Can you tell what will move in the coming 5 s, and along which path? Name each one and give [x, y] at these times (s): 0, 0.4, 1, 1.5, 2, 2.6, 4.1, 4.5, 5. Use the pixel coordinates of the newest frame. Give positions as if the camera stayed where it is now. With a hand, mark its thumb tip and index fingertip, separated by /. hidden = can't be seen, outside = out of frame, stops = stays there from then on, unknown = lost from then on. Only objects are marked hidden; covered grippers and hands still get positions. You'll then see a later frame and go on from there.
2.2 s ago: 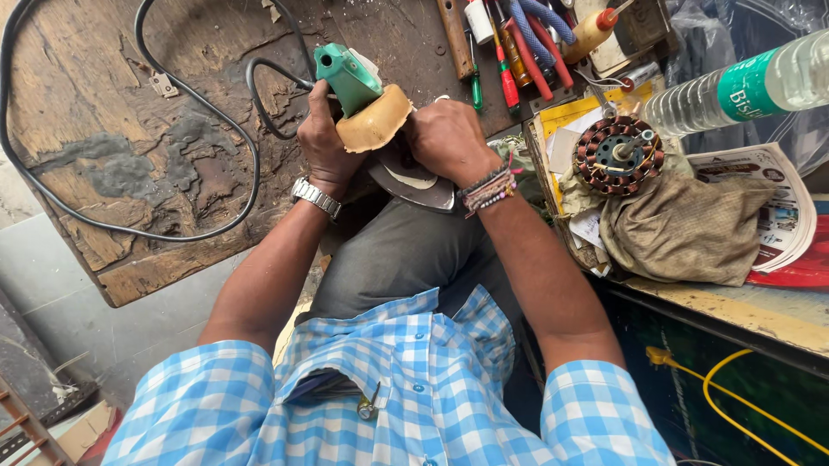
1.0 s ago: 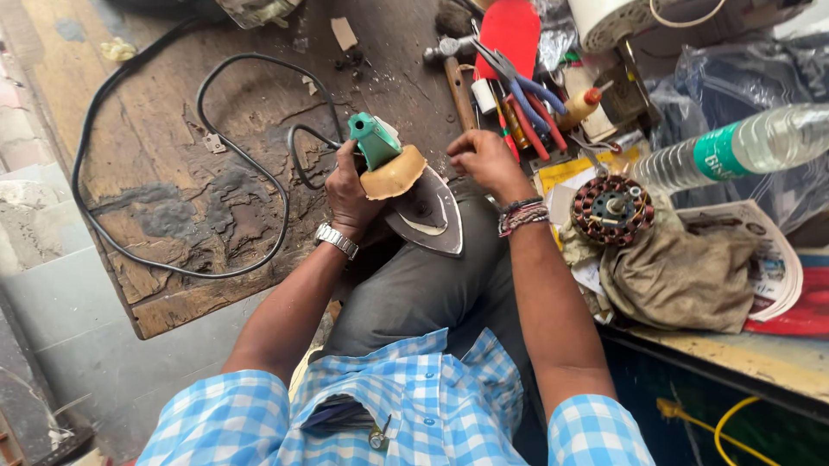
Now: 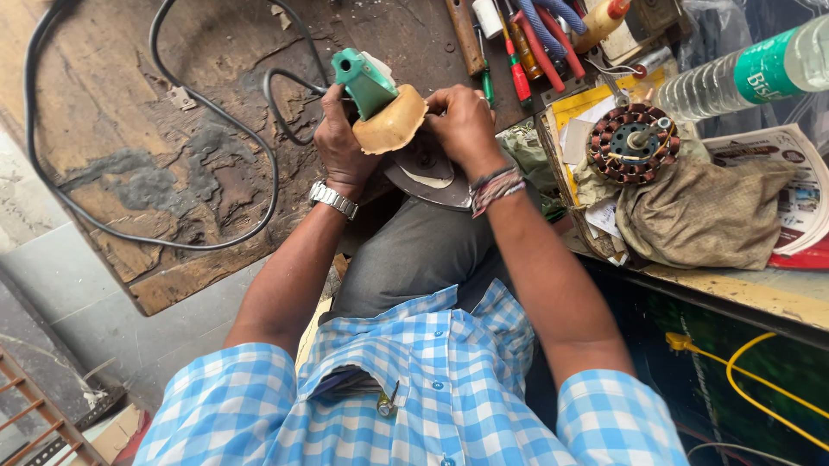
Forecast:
electric iron with green handle and tan cover: [391, 123] [397, 133] [401, 135] [389, 133] [379, 123] [379, 125] [367, 131] [368, 130] [371, 140]
left hand: [391, 115]/[343, 83] [388, 125]/[342, 89] [397, 129]/[349, 91] [385, 122]/[335, 89] [372, 119]/[328, 74] [352, 143]/[322, 74] [361, 183]/[346, 188] [361, 184]/[346, 189] [356, 183]/[346, 182]
right hand: [429, 118]/[431, 109] [418, 129]/[418, 115] [411, 148]/[421, 139] [457, 129]/[448, 119] [445, 122]/[427, 108] [438, 118]/[428, 114] [392, 108]/[374, 78] [388, 108]/[373, 79] [376, 119]/[378, 93]

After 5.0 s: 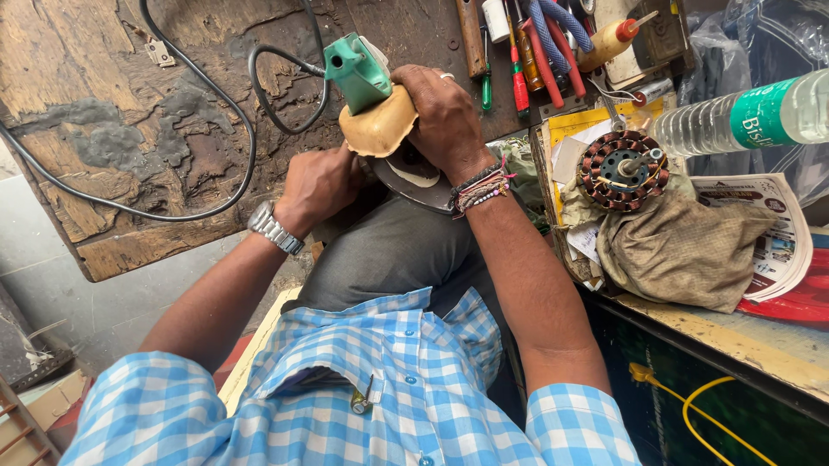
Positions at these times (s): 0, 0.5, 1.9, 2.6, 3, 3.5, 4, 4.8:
left hand: [357, 166]/[347, 164] [348, 144]/[348, 125] [369, 177]/[352, 166] [377, 182]/[371, 184] [377, 183]/[368, 189] [376, 184]/[364, 172] [376, 183]/[361, 173] [384, 178]/[381, 170]
right hand: [388, 104]/[394, 78] [390, 106]/[394, 80] [401, 96]/[395, 73] [405, 106]/[397, 80] [405, 107]/[398, 80] [404, 109]/[396, 83] [405, 109]/[397, 83] [414, 107]/[403, 77]

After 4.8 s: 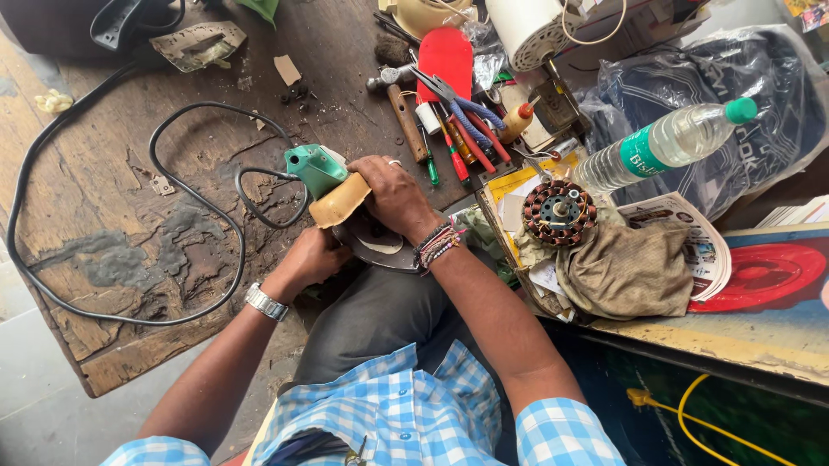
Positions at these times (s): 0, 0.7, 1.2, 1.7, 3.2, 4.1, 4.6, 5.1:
left hand: [350, 250]/[347, 245] [343, 251]/[323, 252] [347, 255]/[337, 246] [341, 250]/[328, 235] [342, 254]/[327, 243] [339, 259]/[326, 245] [342, 255]/[327, 251] [335, 249]/[323, 242]

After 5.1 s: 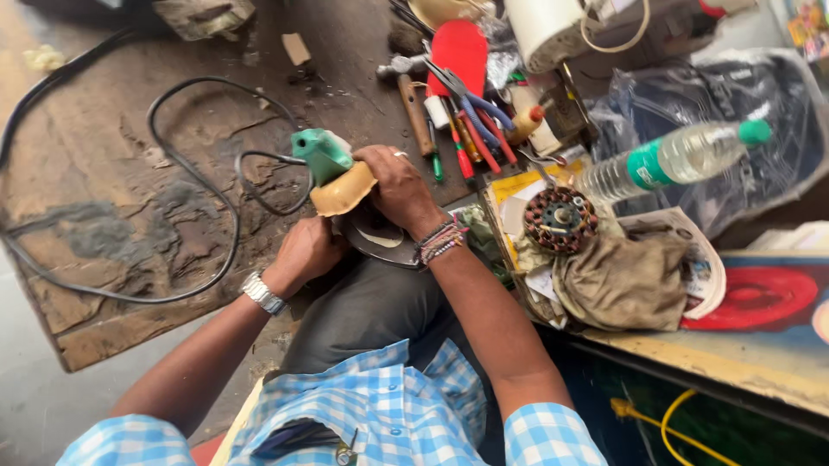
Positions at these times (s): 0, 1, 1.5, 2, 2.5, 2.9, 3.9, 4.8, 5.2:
left hand: [345, 240]/[333, 232] [350, 248]/[335, 243] [352, 247]/[339, 246] [349, 245]/[337, 236] [348, 245]/[337, 234] [350, 247]/[336, 235] [343, 241]/[330, 245] [349, 221]/[335, 237] [338, 230]/[326, 231]

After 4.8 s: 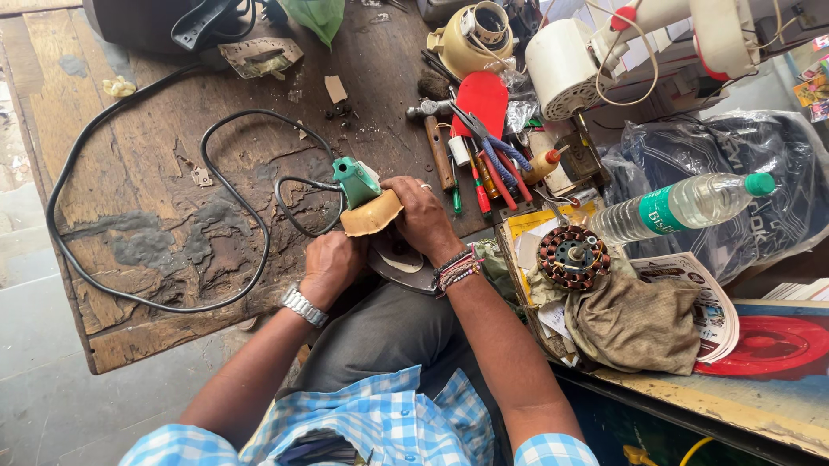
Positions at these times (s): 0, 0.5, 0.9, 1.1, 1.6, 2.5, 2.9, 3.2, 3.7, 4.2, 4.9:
left hand: [367, 235]/[351, 250] [354, 244]/[342, 243] [340, 235]/[340, 239] [344, 241]/[343, 242] [346, 235]/[347, 234] [346, 232]/[348, 232] [349, 236]/[349, 233] [350, 260]/[354, 244] [397, 250]/[391, 250] [375, 259]/[379, 254] [368, 246]/[333, 210]
right hand: [392, 204]/[384, 183] [394, 197]/[389, 176] [394, 199]/[387, 177] [395, 200]/[386, 178] [396, 199]/[384, 174] [396, 199]/[385, 179] [396, 203]/[385, 181] [405, 215]/[398, 182] [408, 247]/[405, 234] [404, 245]/[406, 238] [433, 201]/[434, 191]

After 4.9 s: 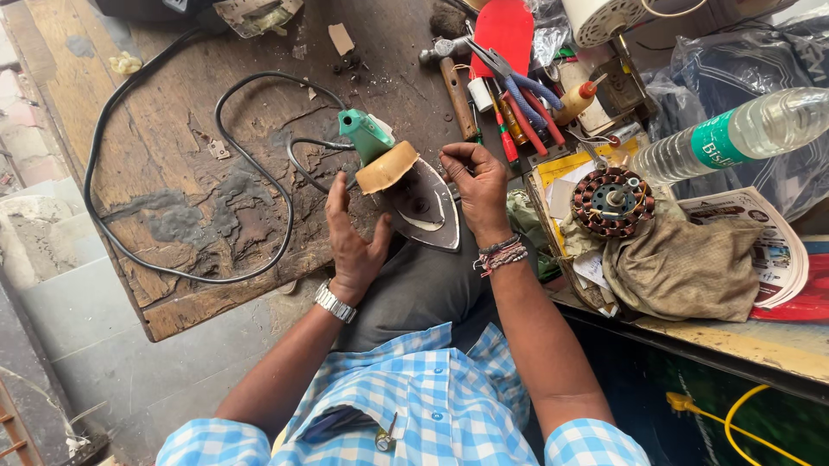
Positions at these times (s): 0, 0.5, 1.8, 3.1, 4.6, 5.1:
electric iron with green handle and tan cover: [387, 170] [375, 163] [373, 180] [381, 169] [376, 177] [379, 175]
left hand: [382, 215]/[341, 181] [369, 181]/[343, 156] [382, 178]/[343, 148] [387, 173]/[352, 141] [382, 182]/[344, 153] [386, 183]/[345, 152]
right hand: [444, 160]/[446, 150] [436, 160]/[438, 154] [407, 173]/[396, 155] [395, 159]/[392, 131] [398, 173]/[392, 159] [397, 175]/[390, 156]

